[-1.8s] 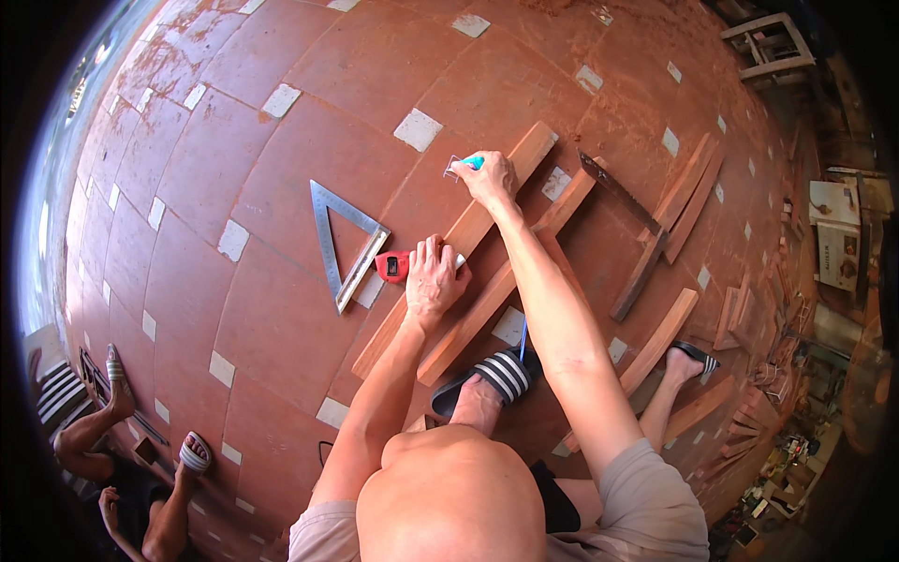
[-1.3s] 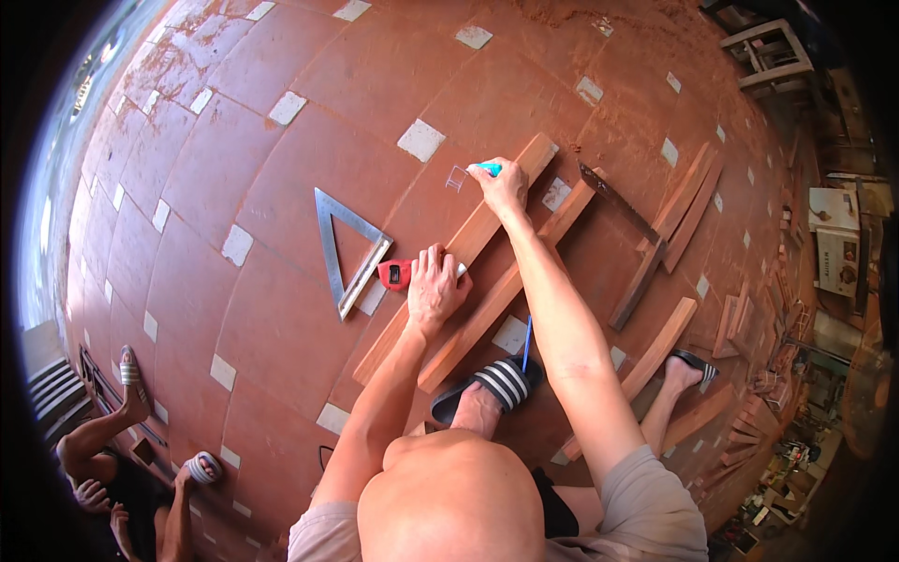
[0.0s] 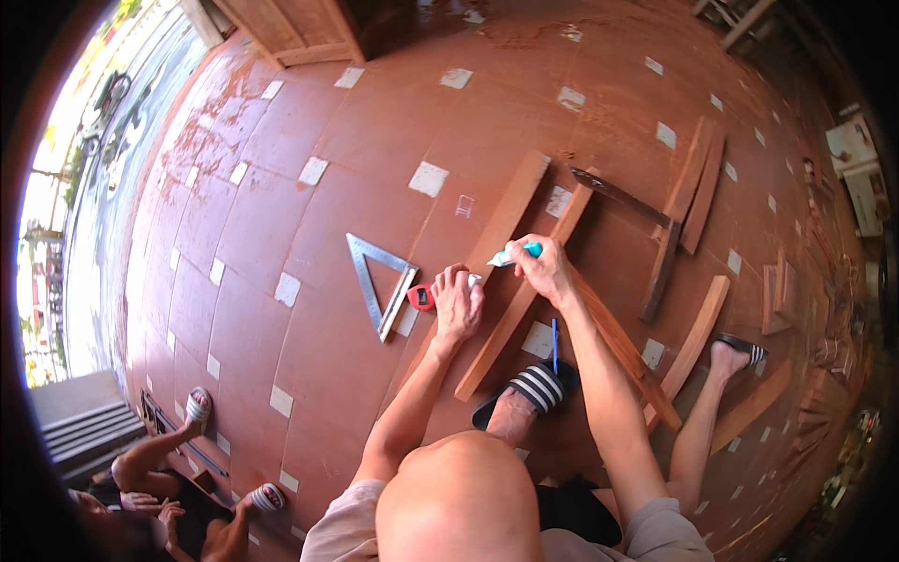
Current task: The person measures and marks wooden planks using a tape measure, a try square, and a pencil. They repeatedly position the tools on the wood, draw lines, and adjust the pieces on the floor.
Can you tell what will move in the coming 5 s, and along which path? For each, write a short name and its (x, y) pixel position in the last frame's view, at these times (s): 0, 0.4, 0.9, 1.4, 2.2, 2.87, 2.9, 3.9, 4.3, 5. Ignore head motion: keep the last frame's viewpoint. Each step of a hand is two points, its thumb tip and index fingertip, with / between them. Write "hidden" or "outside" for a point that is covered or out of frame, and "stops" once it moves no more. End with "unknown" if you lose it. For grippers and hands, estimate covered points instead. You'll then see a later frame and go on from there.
teal and white correction pen: (517, 253) (543, 282) (562, 322) (503, 219) (486, 201) (485, 204) (486, 204) (482, 209) (502, 286) (552, 324)
small whitish pen cap: (475, 281) (508, 286) (528, 329) hidden hidden hidden hidden hidden hidden hidden
left hand: (478, 285)/(471, 273) (514, 295)/(513, 278) (542, 337)/(546, 317) (459, 310)/(453, 305) (465, 315)/(458, 311) (466, 318)/(459, 315) (466, 318)/(459, 315) (467, 314)/(459, 310) (464, 311)/(458, 299) (527, 329)/(537, 313)
right hand: (506, 241)/(510, 253) (539, 269)/(542, 277) (548, 317)/(549, 320) (491, 216)/(499, 217) (475, 197)/(484, 196) (478, 203)/(485, 202) (478, 202)/(485, 201) (473, 209)/(481, 207) (498, 280)/(500, 279) (551, 319)/(547, 321)

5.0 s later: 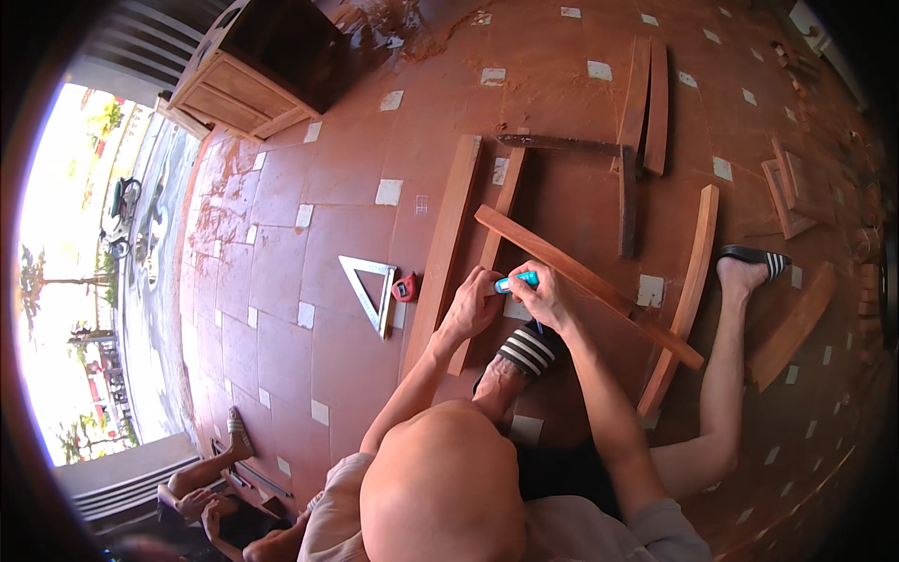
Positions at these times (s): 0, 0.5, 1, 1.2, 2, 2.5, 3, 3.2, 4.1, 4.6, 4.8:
teal and white correction pen: (515, 282) (517, 301) (490, 288) (434, 233) (371, 203) stops
metal triangular try square: (371, 289) (371, 289) (371, 289) (371, 289) (365, 276) (351, 267) (382, 257) (425, 253) (524, 252) stops
blue ballpoint pen: (539, 326) (536, 311) (534, 298) (533, 293) (519, 281) (580, 259) (607, 264) (607, 252) (575, 237) stops
reddish wooden plank: (591, 284) (591, 284) (591, 284) (591, 284) (591, 284) (591, 287) (592, 270) (586, 269) stops
left hand: (497, 294)/(499, 277) (506, 311)/(506, 294) (477, 290)/(471, 277) (435, 246)/(423, 241) (385, 293)/(376, 287) (341, 251)/(340, 248) (377, 244)/(375, 244) (440, 235)/(431, 238) (508, 264)/(497, 255) (512, 255)/(518, 261) (512, 255)/(519, 259)
right hand: (509, 277)/(511, 281) (506, 295)/(512, 302) (484, 285)/(494, 290) (517, 296)/(531, 287) (532, 294)/(536, 282) (564, 294)/(589, 260) (597, 284)/(612, 258) (598, 258)/(609, 252) (559, 239)/(561, 224) stops

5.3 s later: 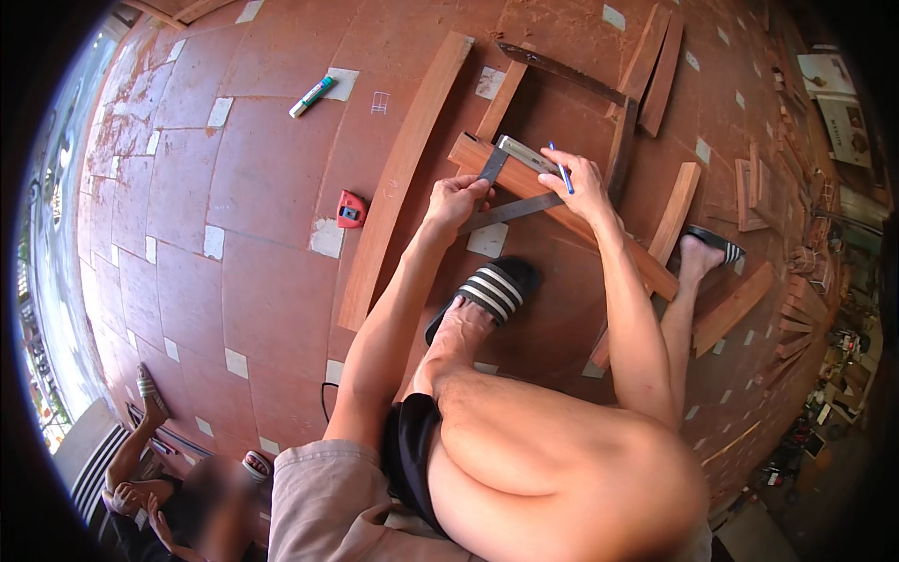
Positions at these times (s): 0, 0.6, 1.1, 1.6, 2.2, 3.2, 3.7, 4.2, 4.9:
metal triangular try square: (511, 181) (508, 185) (508, 184) (525, 180) (545, 178) (574, 162) (512, 153) (521, 147) (512, 143)
blue ballpoint pen: (562, 167) (493, 137) (491, 124) (553, 146) (611, 177) (618, 209) (546, 204) (566, 215) (559, 215)
left hand: (486, 181)/(491, 185) (486, 181)/(491, 186) (487, 183)/(492, 189) (481, 188)/(485, 192) (474, 157)/(467, 139) (480, 183)/(476, 160) (487, 215)/(509, 183) (536, 214)/(545, 191) (529, 213)/(539, 197)
right hand: (541, 166)/(544, 145) (481, 156)/(486, 151) (485, 145)/(487, 141) (526, 139)/(525, 130) (579, 167)/(585, 178) (593, 199)/(598, 185) (528, 202)/(532, 185) (550, 216)/(553, 194) (537, 214)/(544, 194)

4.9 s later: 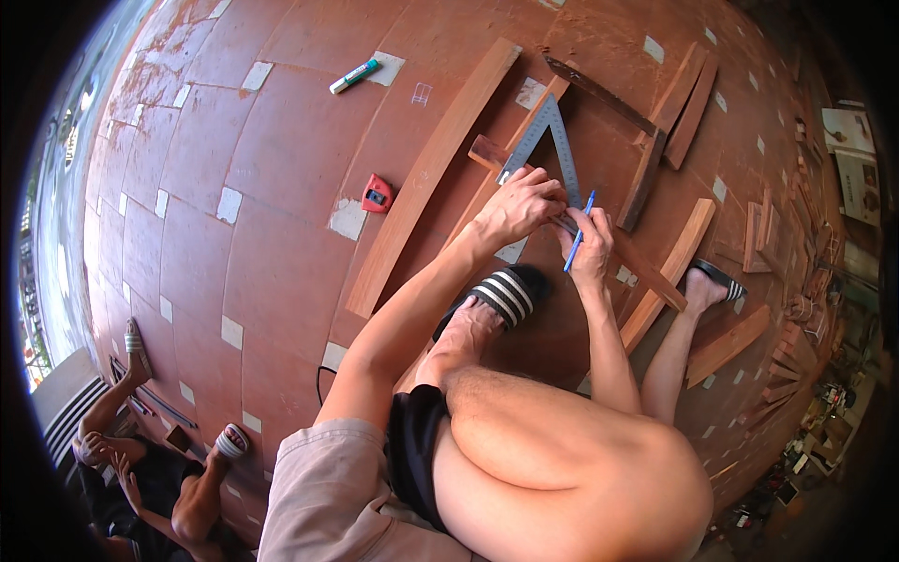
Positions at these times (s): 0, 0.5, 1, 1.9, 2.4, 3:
metal triangular try square: (545, 155) (545, 156) (544, 158) (544, 157) (546, 157) (404, 129)
blue ballpoint pen: (580, 230) (610, 200) (525, 124) (515, 133) (518, 118) (606, 233)
left hand: (551, 224)/(563, 210) (549, 221)/(564, 208) (546, 221)/(565, 206) (548, 222)/(566, 204) (547, 221)/(563, 207) (431, 164)/(424, 137)
right hand: (559, 227)/(569, 208) (582, 178)/(578, 163) (502, 149)/(508, 145) (500, 151)/(508, 147) (506, 137)/(512, 131) (589, 238)/(603, 216)

